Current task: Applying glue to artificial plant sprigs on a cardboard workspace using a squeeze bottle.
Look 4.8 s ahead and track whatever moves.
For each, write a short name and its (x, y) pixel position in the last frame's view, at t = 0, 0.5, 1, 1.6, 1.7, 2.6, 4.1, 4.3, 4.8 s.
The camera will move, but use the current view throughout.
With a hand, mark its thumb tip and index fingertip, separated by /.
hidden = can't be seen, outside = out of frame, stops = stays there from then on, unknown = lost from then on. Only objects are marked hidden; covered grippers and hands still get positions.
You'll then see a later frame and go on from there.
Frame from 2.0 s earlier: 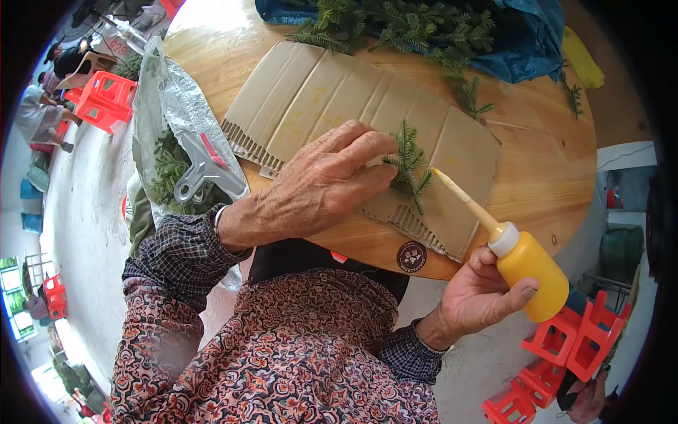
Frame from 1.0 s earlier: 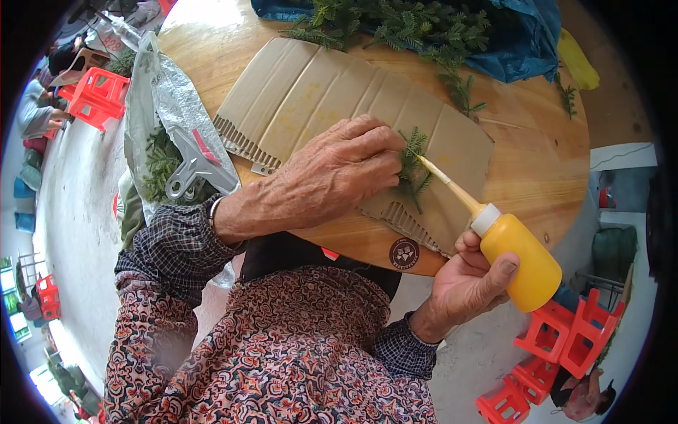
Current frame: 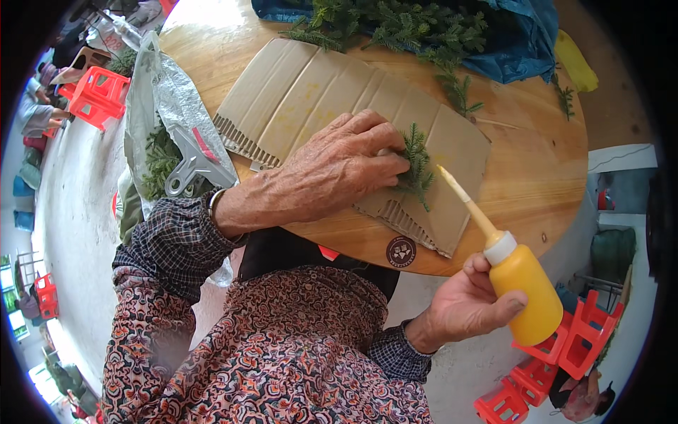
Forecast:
yellow glue squeeze bottle: (522, 288) (501, 277) (500, 298) (517, 317) (519, 322) (505, 282) (530, 287) (532, 289) (541, 267)
green fir sprig: (416, 163) (419, 162) (419, 166) (428, 167) (430, 165) (433, 168) hidden (434, 167) (433, 165)
left hand: (390, 184)/(398, 170) (393, 188)/(402, 171) (393, 189)/(402, 172) (392, 192)/(412, 168) (394, 191)/(413, 166) (395, 208)/(413, 171) unknown
right hand: (526, 300)/(531, 256) (489, 270)/(520, 246) (485, 294)/(526, 261) (521, 332)/(539, 285) (524, 338)/(540, 292) (501, 280)/(520, 252) (535, 283)/(535, 265) (538, 287)/(539, 269) (550, 265)/(543, 248)

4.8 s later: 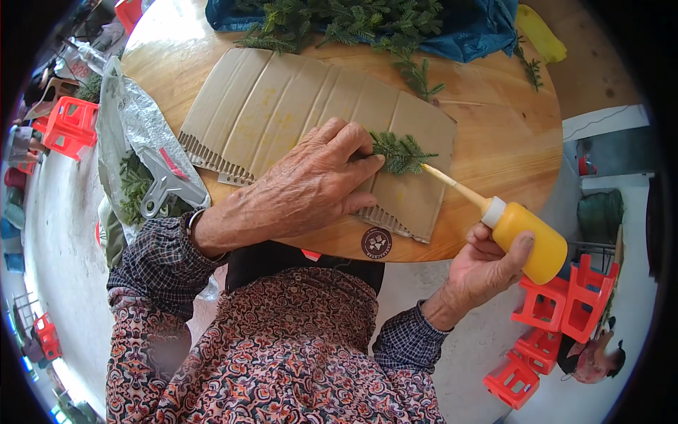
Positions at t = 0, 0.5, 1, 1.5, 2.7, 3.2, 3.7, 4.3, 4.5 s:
yellow glue squeeze bottle: (524, 240) (528, 218) (527, 210) (529, 190) (528, 180) (533, 186) (537, 191) stops
green fir sprig: (398, 153) (399, 152) (403, 148) (404, 148) (404, 151) (408, 153) (408, 153) (351, 133) (175, 135)
left hand: (367, 201)/(376, 166) (365, 199)/(374, 166) (384, 199)/(399, 165) (385, 205)/(400, 165) (388, 208)/(403, 168) (388, 207)/(400, 168) (386, 206)/(399, 168) (325, 153)/(347, 146) (149, 171)/(161, 153)
right hand: (533, 237)/(524, 221) (540, 219)/(525, 205) (536, 204)/(521, 195) (539, 186)/(524, 178) (538, 176)/(523, 170) (542, 180)/(527, 175) (546, 185)/(531, 181) (549, 190)/(534, 181) (548, 191)/(532, 180)

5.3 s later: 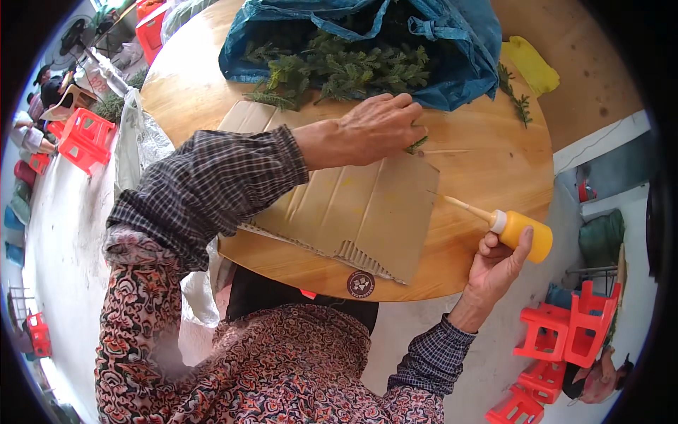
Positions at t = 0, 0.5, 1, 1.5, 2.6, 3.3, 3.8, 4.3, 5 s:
yellow glue squeeze bottle: (522, 234) (524, 239) (488, 254) (477, 250) (473, 255) (480, 269) (483, 278) (484, 287) (494, 303)
green fir sprig: (413, 140) (358, 211) (341, 197) (339, 194) (341, 194) stops
left hand: (401, 131)/(409, 126) (338, 215)/(346, 207) (328, 241)/(341, 219) (330, 238)/(341, 215) (329, 233)/(340, 214) stops
right hand: (531, 232)/(518, 221) (534, 239)/(519, 223) (499, 264)/(481, 227) (475, 257)/(475, 220) (463, 253)/(475, 225) (472, 270)/(486, 241) (475, 280)/(489, 251) (481, 290)/(488, 260) (494, 306)/(494, 278)

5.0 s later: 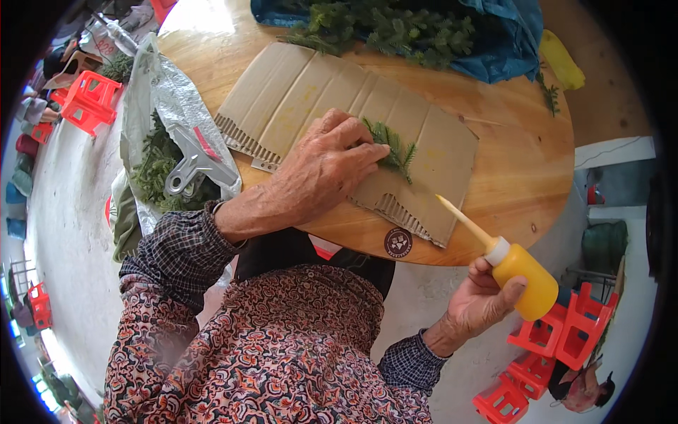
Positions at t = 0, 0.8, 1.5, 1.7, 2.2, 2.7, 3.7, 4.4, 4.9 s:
yellow glue squeeze bottle: (521, 279) (523, 242) (524, 249) (524, 247) (526, 231) (527, 234) (522, 180) (524, 182) (522, 187)
green fir sprig: (310, 42) (310, 42) (365, 93) (368, 143) (366, 148) (376, 155) (382, 152) (392, 143) (394, 149)
left hand: (369, 169)/(378, 159) (172, 114)/(177, 103) (339, 96)/(345, 91) (343, 138)/(349, 136) (338, 129)/(356, 126) (350, 173)/(365, 158) (352, 193)/(369, 160) (359, 190)/(374, 148) (356, 179)/(376, 153)
right hand: (524, 281)/(522, 254) (525, 240)/(524, 221) (529, 247)/(525, 226) (533, 250)/(525, 227) (539, 242)/(525, 216) (540, 242)/(525, 216) (542, 184)/(516, 165) (542, 186)/(512, 168) (541, 192)/(513, 173)

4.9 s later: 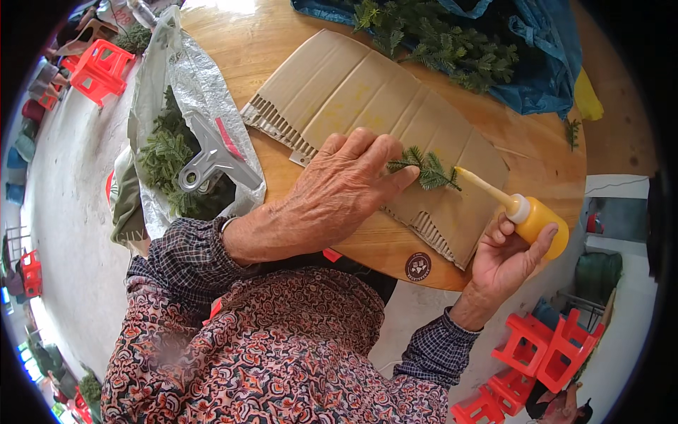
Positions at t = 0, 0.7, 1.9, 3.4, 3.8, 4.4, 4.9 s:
yellow glue squeeze bottle: (538, 225) (544, 206) (555, 217) (550, 226) (535, 251) (537, 258) (537, 252)
left hand: (385, 196)/(409, 172) (383, 197)/(409, 175) (381, 197)/(405, 177) (380, 195)/(404, 175) (391, 204)/(414, 182) (402, 212)/(425, 187) (395, 212)/(418, 190)
right hand: (554, 233)/(532, 209) (551, 207)/(540, 190) (563, 218)/(548, 202) (560, 225)/(544, 207) (543, 253)/(529, 231) (549, 266)/(536, 241) (545, 254)/(533, 233)

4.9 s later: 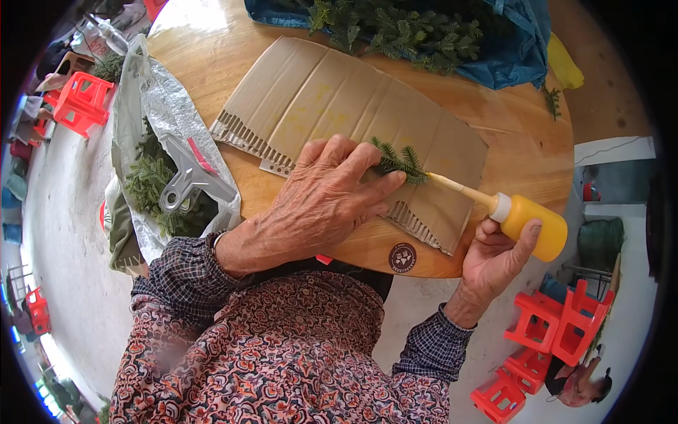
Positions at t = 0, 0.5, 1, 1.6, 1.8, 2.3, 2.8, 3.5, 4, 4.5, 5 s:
yellow glue squeeze bottle: (530, 226) (529, 223) (532, 227) (536, 233) (540, 236) (532, 215) (536, 214) (536, 215) (534, 216) (532, 220) (536, 224)
green fir sprig: (399, 163) (400, 164) (401, 164) (401, 162) (401, 162) (379, 167) (302, 192) (275, 201) hidden hidden hidden
green fir sprig: hidden hidden hidden hidden hidden hidden hidden hidden hidden (342, 27) (367, 137)

